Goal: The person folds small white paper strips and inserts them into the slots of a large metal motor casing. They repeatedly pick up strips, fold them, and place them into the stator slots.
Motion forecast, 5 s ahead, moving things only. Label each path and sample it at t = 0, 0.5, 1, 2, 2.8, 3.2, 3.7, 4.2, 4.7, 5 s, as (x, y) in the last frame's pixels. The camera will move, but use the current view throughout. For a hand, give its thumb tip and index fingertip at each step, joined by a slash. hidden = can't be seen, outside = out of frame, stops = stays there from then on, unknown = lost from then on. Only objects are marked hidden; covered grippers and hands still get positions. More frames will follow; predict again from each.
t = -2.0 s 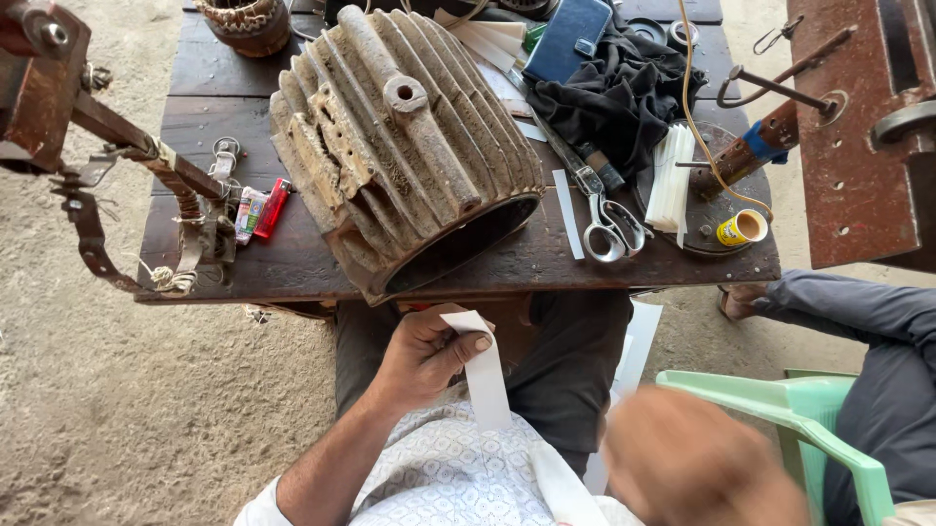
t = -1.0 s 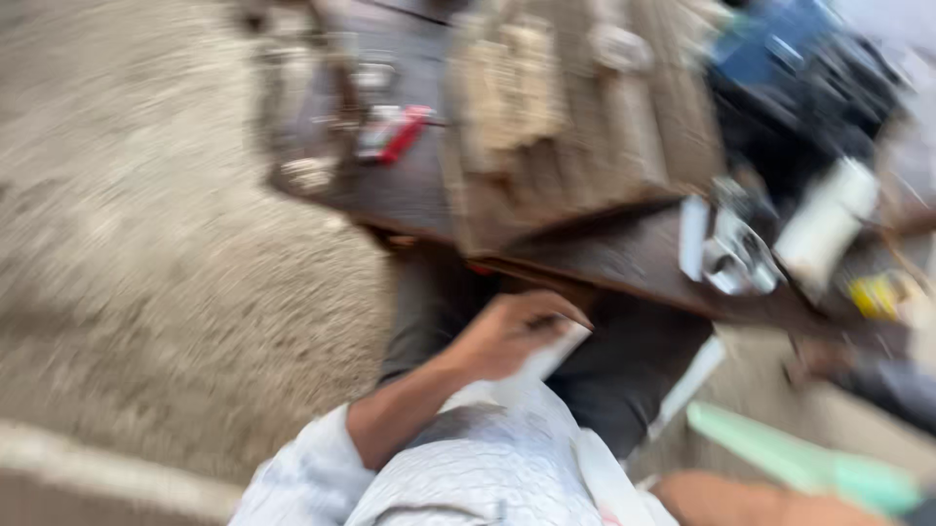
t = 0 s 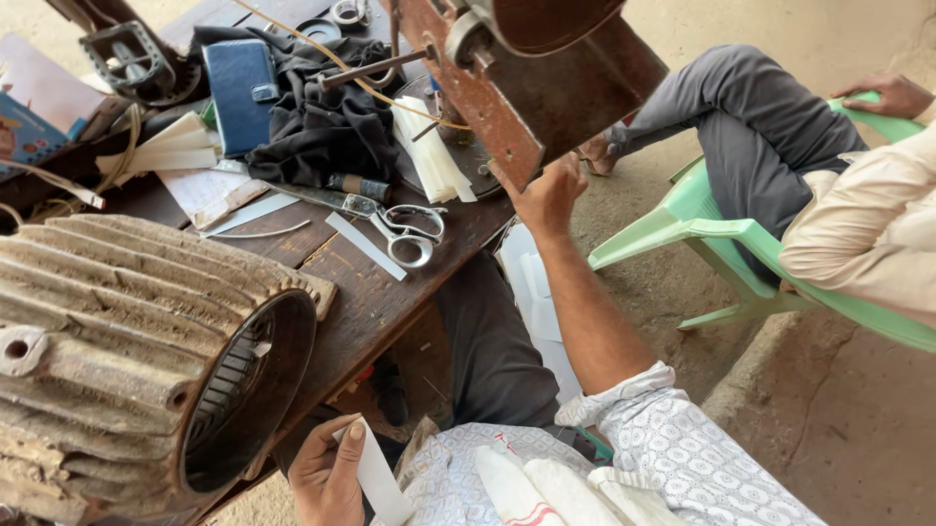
white paper strip: (374, 473) (389, 471) (385, 478) (391, 481) stops
small yellow paper cup: (502, 161) (502, 176) (501, 193) hidden hidden hidden hidden hidden hidden hidden
left hand: (358, 427)/(360, 418) (376, 418)/(378, 413) (371, 427)/(372, 419) (368, 436)/(375, 423) (374, 448)/(369, 419) (375, 441)/(370, 418) (378, 443)/(377, 423) (366, 440)/(357, 418) (372, 441)/(366, 423) (373, 444)/(368, 426)
right hand: (491, 172)/(532, 181) (480, 168)/(520, 180) (484, 216)/(501, 185) outside outside outside outside outside outside outside

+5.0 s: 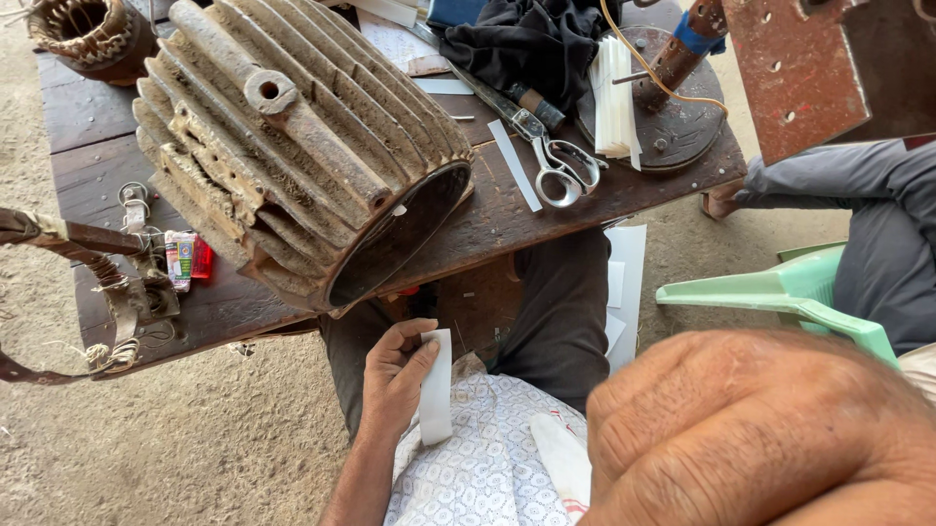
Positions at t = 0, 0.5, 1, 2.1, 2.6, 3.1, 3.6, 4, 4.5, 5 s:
white paper strip: (436, 387) (435, 387) (439, 386) (446, 379) (438, 384) (438, 386) (411, 376) (424, 349) (445, 404) (466, 417)
small yellow paper cup: hidden hidden hidden (687, 197) (719, 171) (698, 141) (686, 141) stops
left hand: (434, 346)/(435, 328) (433, 345)/(433, 325) (437, 345)/(438, 325) (445, 340)/(447, 321) (436, 344)/(436, 324) (432, 345)/(430, 326) (399, 335)/(394, 323) (387, 301)/(385, 289) (397, 340)/(402, 321) (436, 389)/(439, 376)
right hand: outside outside outside (663, 223)/(674, 190) (694, 182)/(726, 167) (672, 152)/(700, 137) (660, 183)/(699, 178) (474, 351)/(468, 315) (457, 361)/(441, 345) (472, 347)/(461, 332)

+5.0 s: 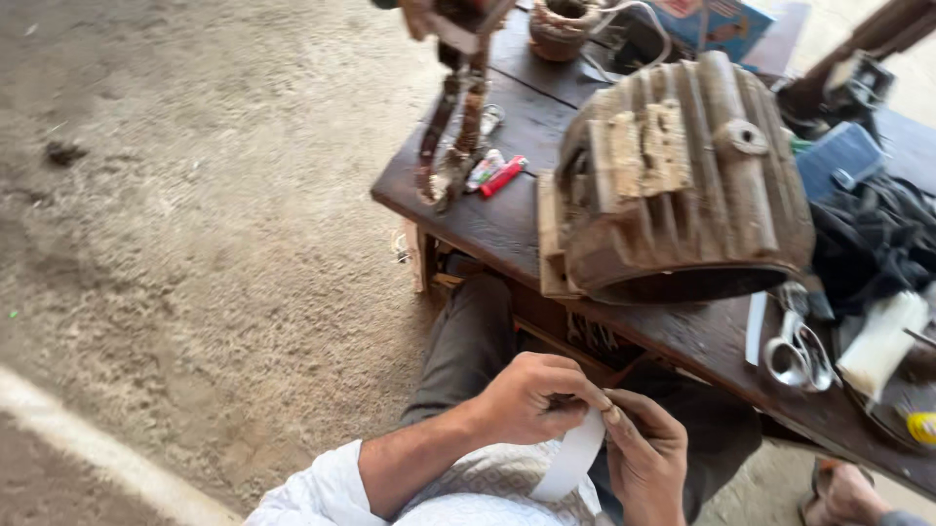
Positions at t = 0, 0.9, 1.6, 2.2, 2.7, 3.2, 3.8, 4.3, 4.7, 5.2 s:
white paper strip: (573, 454) (571, 460) (570, 466) (569, 446) (547, 452) (557, 447) (635, 436) (647, 415) (621, 425) (610, 430)
left hand: (587, 411)/(607, 404) (590, 416)/(594, 401) (603, 405)/(585, 407) (603, 412)/(600, 419) (596, 428)/(584, 416) (629, 384)/(603, 389) (626, 424)/(652, 419) (653, 386)/(658, 338) (649, 378)/(651, 370) (632, 388)/(650, 380)
right hand: (611, 410)/(606, 391) (606, 416)/(610, 404) (614, 406)/(609, 401) (612, 428)/(610, 410) (602, 418)/(598, 401) (642, 390)/(640, 387) (677, 391)/(667, 367) (654, 419)/(682, 391) (646, 407)/(659, 373) (665, 399)/(646, 383)

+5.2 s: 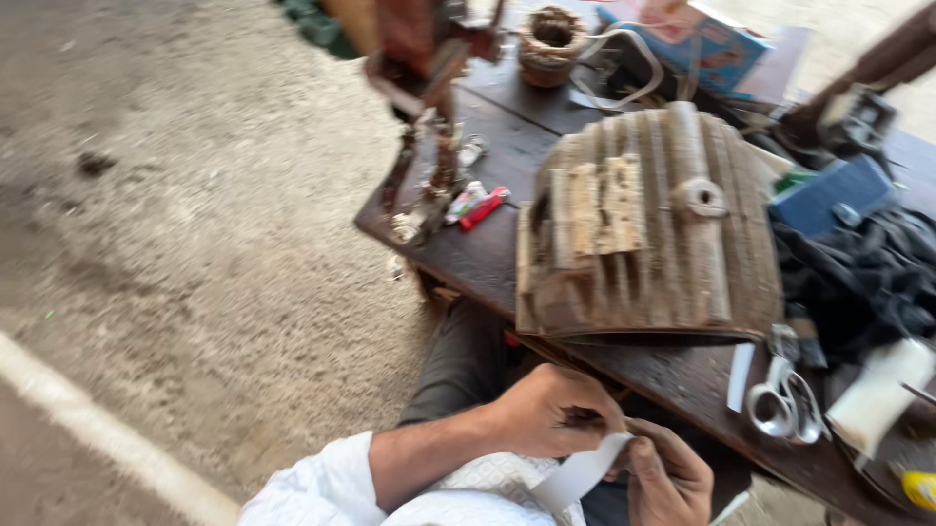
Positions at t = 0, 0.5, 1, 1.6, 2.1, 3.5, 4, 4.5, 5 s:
white paper strip: (579, 473) (594, 486) (589, 490) (592, 495) (579, 481) (573, 480) (592, 432) (596, 439) (579, 428)
left hand: (598, 435)/(615, 430) (607, 444)/(619, 441) (607, 451)/(618, 421) (614, 451)/(615, 434) (599, 434)/(596, 433) (587, 439)/(564, 440) (592, 421)/(582, 422) (588, 423)/(596, 403) (558, 396)/(566, 391)
right hand: (642, 441)/(625, 422) (641, 440)/(636, 424) (631, 448)/(638, 435) (618, 452)/(625, 443) (606, 443)/(618, 435) (609, 448)/(612, 440) (615, 436)/(623, 430) (599, 434)/(600, 421) (554, 441)/(582, 397)

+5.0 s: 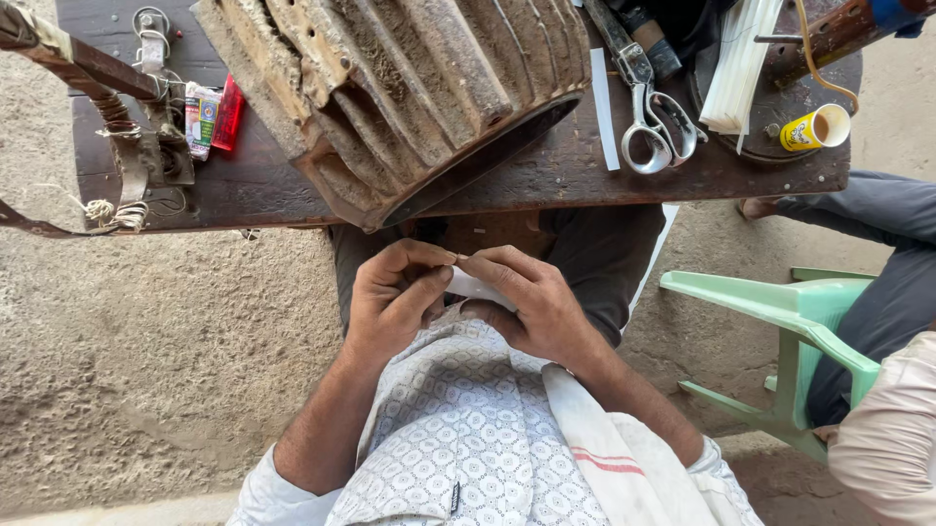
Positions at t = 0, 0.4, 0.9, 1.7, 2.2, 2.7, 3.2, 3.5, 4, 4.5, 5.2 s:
white paper strip: (478, 288) (511, 178) (505, 170) (508, 166) (509, 168) (510, 171) (498, 168) (506, 161) (501, 152) (489, 135) (474, 121)
left hand: (443, 271)/(449, 260) (437, 269)/(442, 257) (430, 276)/(437, 267) (436, 289)/(444, 282) (436, 293)/(445, 285) (442, 296)/(450, 290) (460, 303)/(466, 298) (469, 301)/(474, 297) (470, 305)/(473, 302) (471, 305)/(473, 302) (477, 315)/(478, 309)
right hand: (462, 314)/(461, 260) (504, 188)/(515, 149) (489, 156)/(498, 137) (493, 160)/(512, 130) (487, 154)/(496, 146) (500, 176)/(516, 172) (481, 172)/(503, 150) (498, 195)/(514, 184) (499, 169)/(506, 167) (487, 142)/(506, 131) (475, 131)/(493, 120)

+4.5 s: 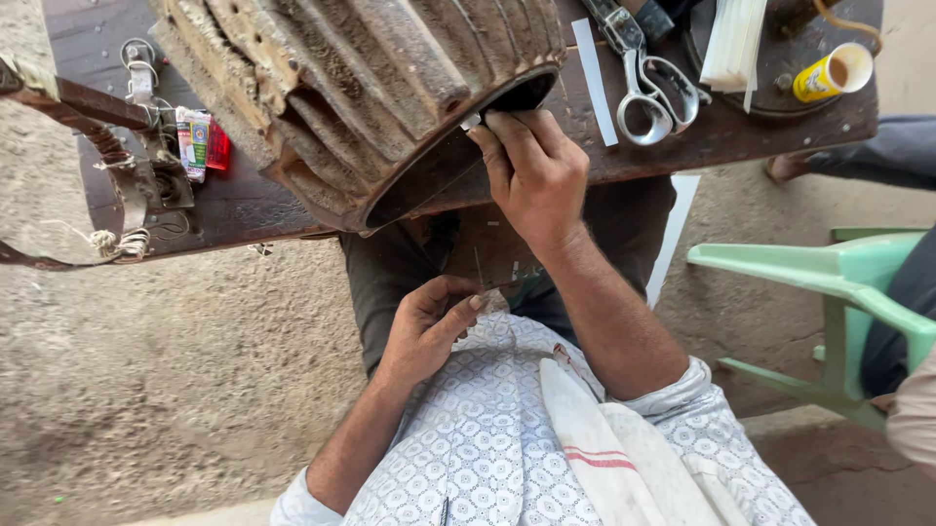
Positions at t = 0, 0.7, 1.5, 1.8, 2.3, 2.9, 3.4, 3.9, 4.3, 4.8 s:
white paper strip: (472, 123) (458, 111) (451, 97) (456, 105) (461, 106) (467, 108) (468, 107) (468, 107) (468, 107) hidden
left hand: (479, 299)/(481, 296) (486, 308)/(487, 303) (455, 323)/(458, 315) (399, 303)/(405, 293) (448, 304)/(453, 298) (453, 306)/(458, 299) (429, 326)/(436, 318) (407, 334)/(413, 323) (425, 362)/(428, 350) (438, 348)/(437, 335)
right hand: (473, 131)/(490, 117) (461, 121)/(478, 107) (462, 103)/(467, 85) (453, 108)/(470, 100) (452, 117)/(469, 107) (481, 116)/(486, 106) (501, 262)/(514, 254) (489, 229)/(525, 210) (470, 301)/(490, 260) (456, 313)/(488, 290)

